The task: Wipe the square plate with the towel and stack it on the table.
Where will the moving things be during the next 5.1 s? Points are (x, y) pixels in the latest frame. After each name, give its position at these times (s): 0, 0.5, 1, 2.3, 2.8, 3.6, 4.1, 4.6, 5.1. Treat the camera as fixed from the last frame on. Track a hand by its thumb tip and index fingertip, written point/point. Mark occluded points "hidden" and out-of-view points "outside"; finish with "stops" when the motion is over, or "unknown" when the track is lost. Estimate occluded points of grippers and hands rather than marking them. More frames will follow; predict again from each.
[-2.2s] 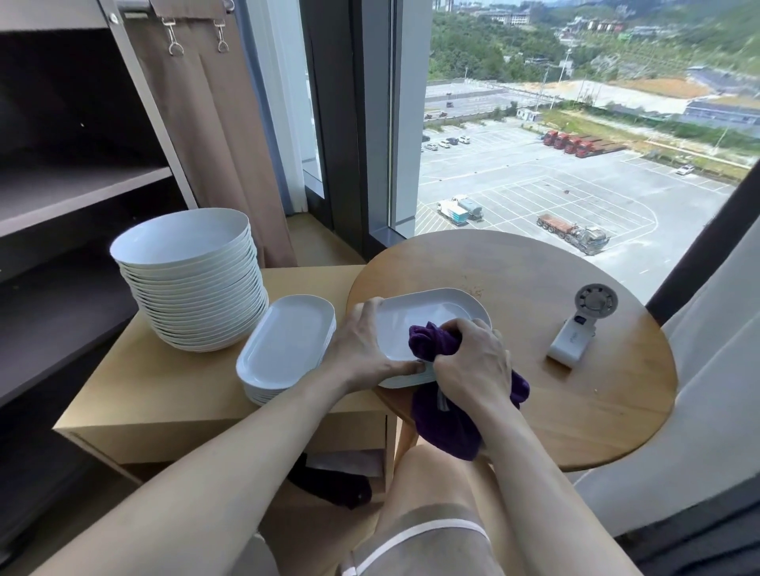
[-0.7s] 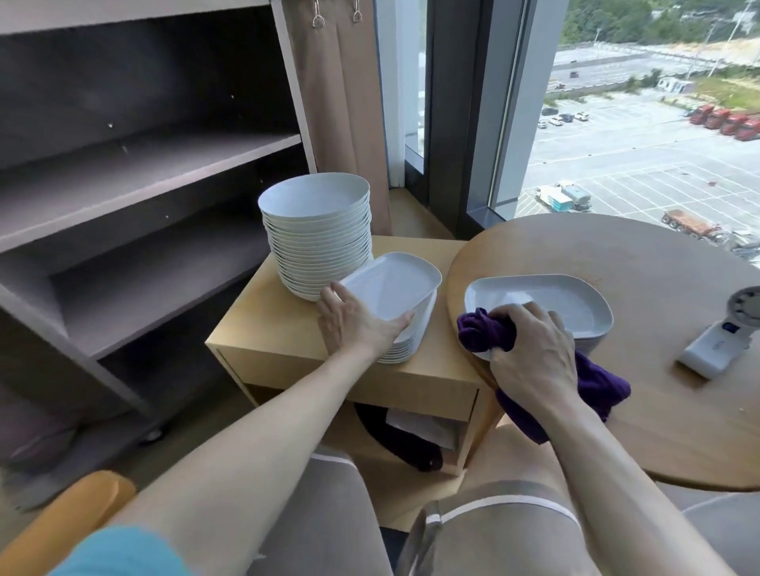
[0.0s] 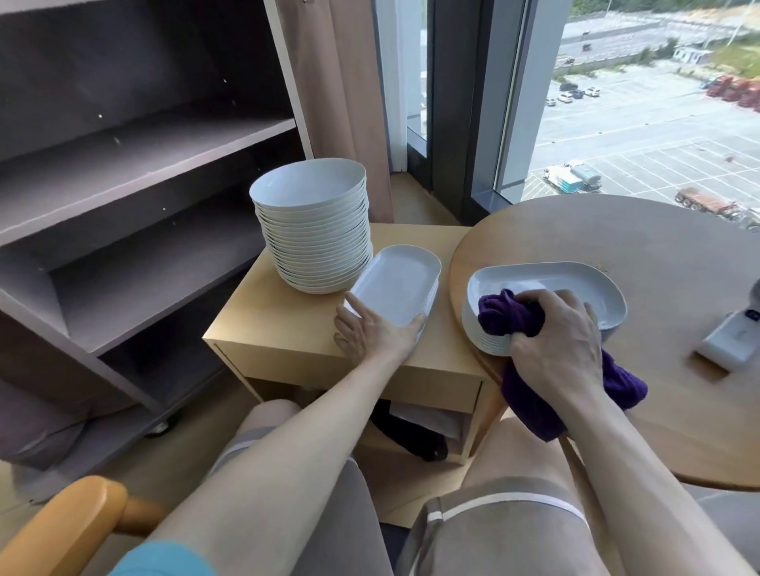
purple towel: (544, 374) (562, 365) (549, 378) (550, 365) (556, 380) (558, 370) (549, 371) (562, 379) (565, 377)
white rounded rectangular plate: (546, 296) (546, 296) (546, 291) (540, 290) (539, 288) (528, 290) (544, 288) (539, 289) (536, 287)
left hand: (428, 311)/(345, 294) (524, 322)/(473, 254) (533, 336)/(479, 267) (510, 337)/(481, 268) (513, 336)/(480, 270) (506, 336)/(478, 271) stops
right hand: (523, 335)/(514, 299) (596, 304)/(614, 272) (576, 332)/(552, 306) (485, 284)/(484, 284) (540, 316)/(532, 315) (517, 272)/(520, 269) (486, 300)/(485, 300) (558, 311)/(555, 306) (568, 278)/(577, 270)

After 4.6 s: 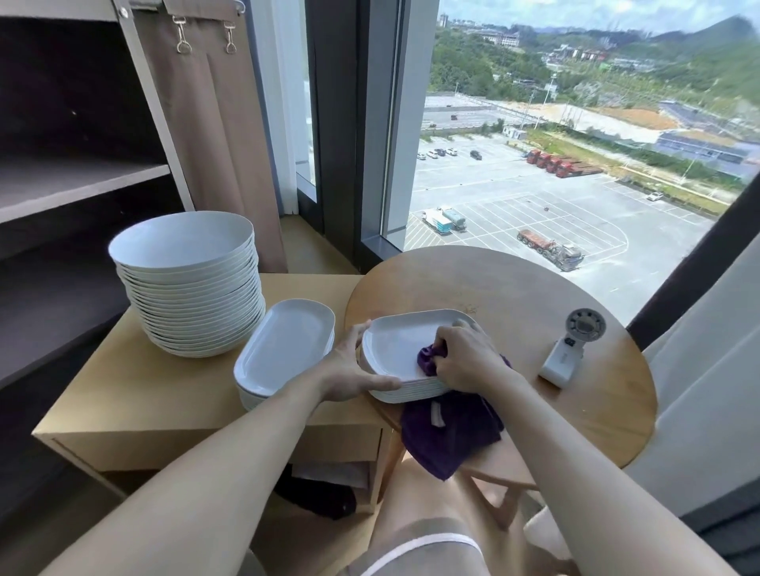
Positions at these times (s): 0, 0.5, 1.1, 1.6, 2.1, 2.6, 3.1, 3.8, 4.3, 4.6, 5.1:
purple towel: (449, 418) (451, 413) (440, 409) (446, 420) (451, 414) (445, 410) (441, 405) (440, 424) stops
left hand: (401, 385)/(371, 321) (398, 385)/(370, 321) (400, 389)/(374, 323) (400, 386)/(371, 322) (398, 383)/(368, 322) (400, 384)/(369, 321) (398, 386)/(371, 320) (400, 385)/(371, 324) (420, 386)/(397, 301) (420, 383)/(397, 312) (403, 376)/(378, 299)
right hand: (439, 356)/(437, 351) (445, 324)/(451, 316) (378, 348)/(374, 346) (425, 359)/(421, 355) (448, 328)/(457, 317) (418, 323)/(421, 314) (375, 343)/(375, 341) (436, 380)/(440, 361) (437, 364)/(447, 351) (434, 364)/(445, 349) (433, 357)/(444, 342)

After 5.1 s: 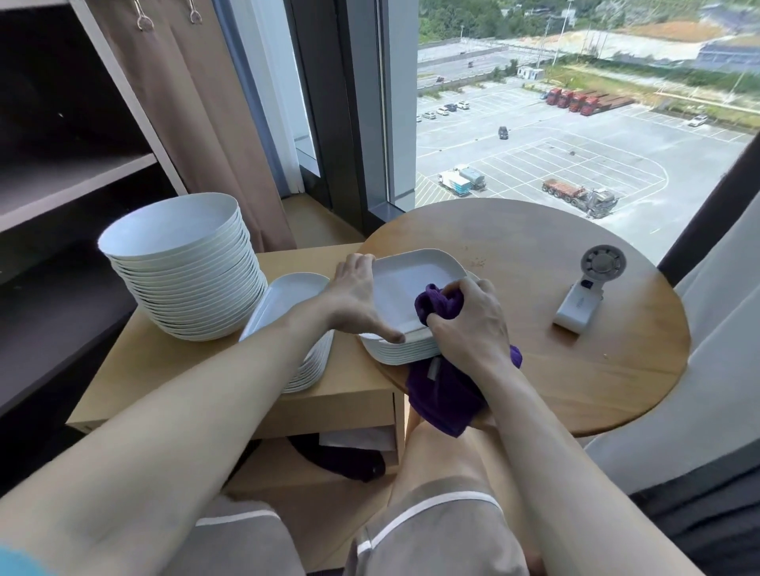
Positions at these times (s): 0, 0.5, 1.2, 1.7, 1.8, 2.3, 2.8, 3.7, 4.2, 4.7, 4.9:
purple towel: (449, 378) (445, 380) (446, 379) (447, 378) (447, 378) (447, 371) (443, 379) (447, 366) (449, 374) (454, 372) (451, 362)
white rounded rectangular plate: (412, 291) (263, 309) (292, 316) (279, 319) stops
left hand: (403, 337)/(372, 261) (292, 329)/(206, 312) (329, 316)/(248, 297) (414, 346)/(373, 284) stops
right hand: (431, 314)/(442, 297) (422, 320)/(430, 304) (435, 309)/(442, 294) (436, 320)/(436, 293) (447, 318)/(445, 297) (400, 304)/(386, 287) (400, 328)/(386, 332) (377, 310)/(367, 320) (415, 318)/(407, 329) (432, 293)/(437, 285) (392, 309)/(398, 298)

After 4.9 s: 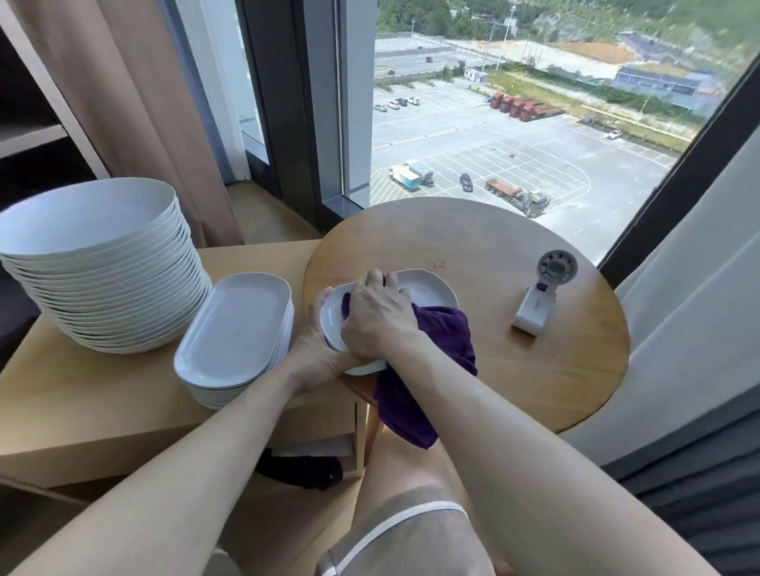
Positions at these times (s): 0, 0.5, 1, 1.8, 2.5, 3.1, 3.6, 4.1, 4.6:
purple towel: (418, 368) (419, 384) (422, 389) (421, 389) (420, 391) (419, 389) (423, 382) (420, 387) (425, 377)
white rounded rectangular plate: (389, 309) (389, 310) (389, 311) (393, 304) (311, 293) (234, 321) (239, 322) (233, 324) (233, 324)
left hand: (379, 357)/(331, 287) (383, 355)/(336, 285) (380, 355)/(337, 289) (381, 349)/(346, 278) (323, 344)/(266, 279) (266, 349)/(180, 323) (279, 342)/(190, 337) (382, 347)/(323, 271) (378, 356)/(335, 291)
right hand: (357, 314)/(363, 302) (389, 324)/(392, 312) (411, 328)/(414, 308) (411, 321)/(410, 307) (398, 326)/(394, 310) (400, 323)/(395, 306) (425, 303)/(426, 284) (423, 331)/(425, 298) (412, 305)/(399, 289)

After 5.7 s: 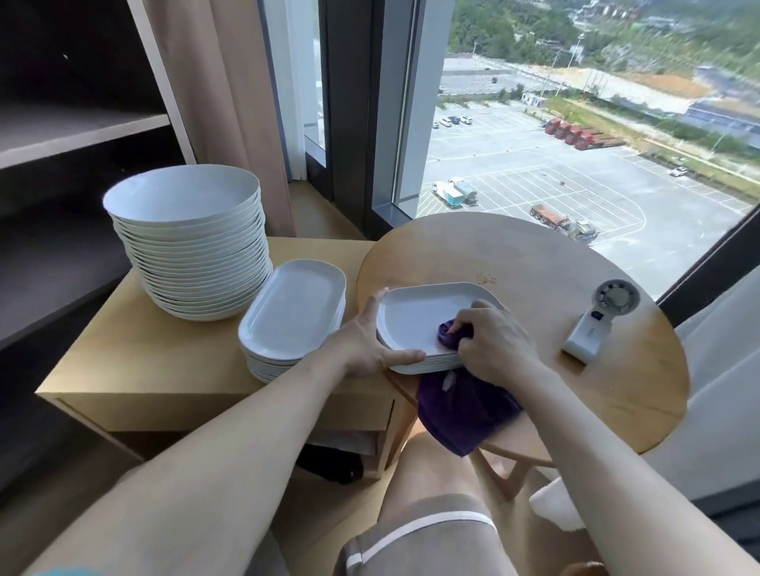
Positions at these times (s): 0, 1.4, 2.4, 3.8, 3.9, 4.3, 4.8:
white rounded rectangular plate: (439, 317) (441, 318) (445, 320) (307, 285) (301, 297) (304, 304) (293, 307)
left hand: (428, 358)/(390, 287) (421, 360)/(389, 288) (438, 366)/(419, 270) (338, 316)/(265, 270) (332, 322)/(255, 284) (336, 333)/(264, 296) (422, 361)/(369, 288)
right hand: (471, 338)/(449, 334) (488, 345)/(473, 333) (486, 348)/(472, 331) (474, 356)/(454, 338) (473, 356)/(452, 338) (472, 357)/(451, 338) (474, 354)/(454, 331)

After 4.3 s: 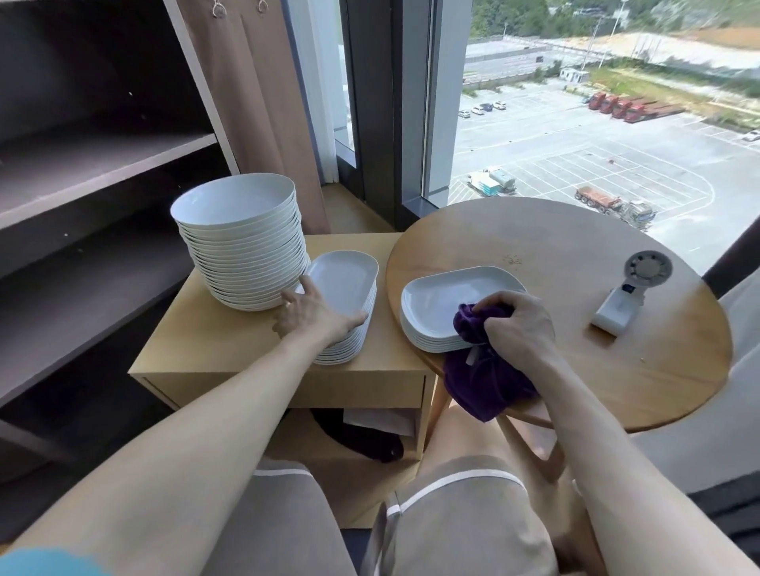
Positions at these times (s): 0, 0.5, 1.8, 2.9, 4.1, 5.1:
purple towel: (484, 371) (485, 367) (499, 351) (475, 365) (476, 363) (483, 367)
left hand: (368, 314)/(304, 284) (446, 334)/(396, 271) (447, 330)/(417, 274) (446, 330)/(414, 271) (442, 334)/(412, 272) (450, 335)/(414, 275)
right hand: (494, 329)/(473, 311) (496, 326)/(476, 305) (503, 271)/(508, 258) (464, 313)/(453, 309) (428, 314)/(421, 309) (495, 315)/(496, 305)

